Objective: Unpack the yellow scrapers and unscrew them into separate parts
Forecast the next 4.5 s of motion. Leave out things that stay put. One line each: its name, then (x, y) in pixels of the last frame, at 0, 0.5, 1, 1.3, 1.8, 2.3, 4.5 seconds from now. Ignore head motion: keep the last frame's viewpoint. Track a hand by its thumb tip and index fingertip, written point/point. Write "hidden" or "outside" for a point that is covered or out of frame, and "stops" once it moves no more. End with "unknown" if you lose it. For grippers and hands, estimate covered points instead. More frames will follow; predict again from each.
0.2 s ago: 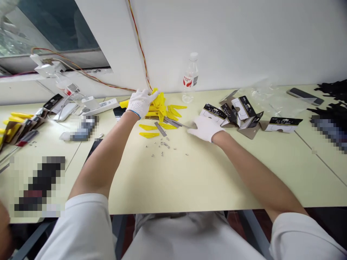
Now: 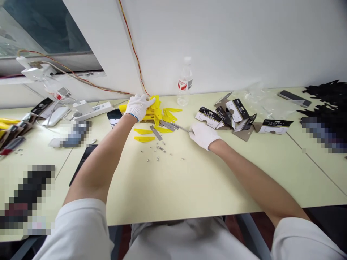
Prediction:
yellow scraper handle: (146, 103) (146, 104) (141, 106) (141, 106) (141, 106) (144, 108) (154, 140)
red-handled screwdriver: (190, 131) (200, 125) (200, 138) stops
left hand: (146, 105)/(154, 100) (146, 108)/(149, 101) (134, 126)/(133, 125) (144, 141)/(140, 135) (138, 114)/(137, 107) (142, 110)/(140, 105) (159, 142)/(153, 150)
right hand: (191, 132)/(193, 134) (199, 125)/(201, 121) (179, 131)/(178, 133) (178, 132)/(179, 131) (179, 131)/(181, 131) (182, 130)/(183, 132) (169, 136)/(170, 132)

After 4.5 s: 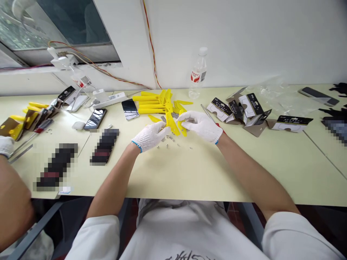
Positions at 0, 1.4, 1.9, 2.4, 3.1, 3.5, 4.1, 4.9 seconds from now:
yellow scraper handle: (166, 125) hidden hidden (139, 130) (149, 123) (148, 123) (158, 121) (167, 121)
yellow scraper clamp plate: (182, 129) hidden (199, 124) (199, 124) (199, 124) (199, 124) (199, 124) hidden
metal scraper blade: (164, 120) (164, 120) (164, 120) (164, 120) (165, 119) (165, 120) (170, 119) (178, 118)
right hand: (179, 124)/(180, 121) (183, 124)/(186, 118) (169, 124)/(167, 121) unknown

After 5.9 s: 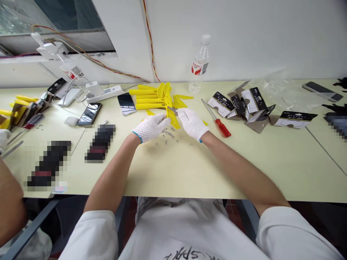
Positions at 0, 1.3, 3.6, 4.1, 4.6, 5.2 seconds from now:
yellow scraper clamp plate: hidden hidden hidden (185, 113) (175, 121) (175, 121)
metal scraper blade: (175, 112) (177, 119) hidden hidden hidden hidden
right hand: (172, 113)/(172, 111) (176, 114)/(177, 116) unknown

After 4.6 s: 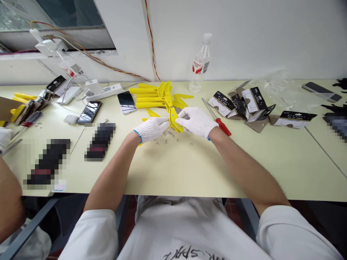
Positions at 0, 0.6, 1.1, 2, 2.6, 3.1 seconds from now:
yellow scraper handle: (166, 121) (167, 123) (167, 122) (166, 122) (155, 123) (154, 123)
left hand: (170, 126)/(167, 133) (170, 126)/(168, 132) (172, 121)/(166, 131) (169, 120)/(164, 129) (170, 124)/(176, 107) (167, 118)/(171, 110)
right hand: (173, 119)/(176, 116) (173, 119)/(176, 118) (172, 120)/(175, 116) (171, 124)/(177, 127) (171, 115)/(183, 119) (171, 109)/(179, 120)

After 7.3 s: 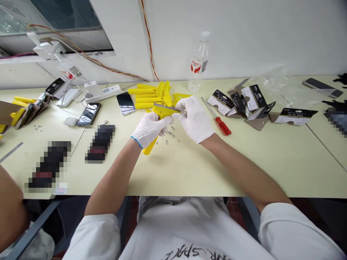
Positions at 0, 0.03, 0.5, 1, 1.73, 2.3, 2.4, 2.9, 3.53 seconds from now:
yellow scraper handle: hidden hidden (155, 132) (148, 127) (145, 123) stops
red-handled screwdriver: (216, 117) (216, 117) (216, 117) (216, 118) (194, 130) stops
yellow scraper clamp plate: hidden hidden (164, 111) (153, 106) (150, 104) (154, 107) stops
metal scraper blade: hidden hidden (165, 107) (154, 101) (151, 100) (154, 102) stops

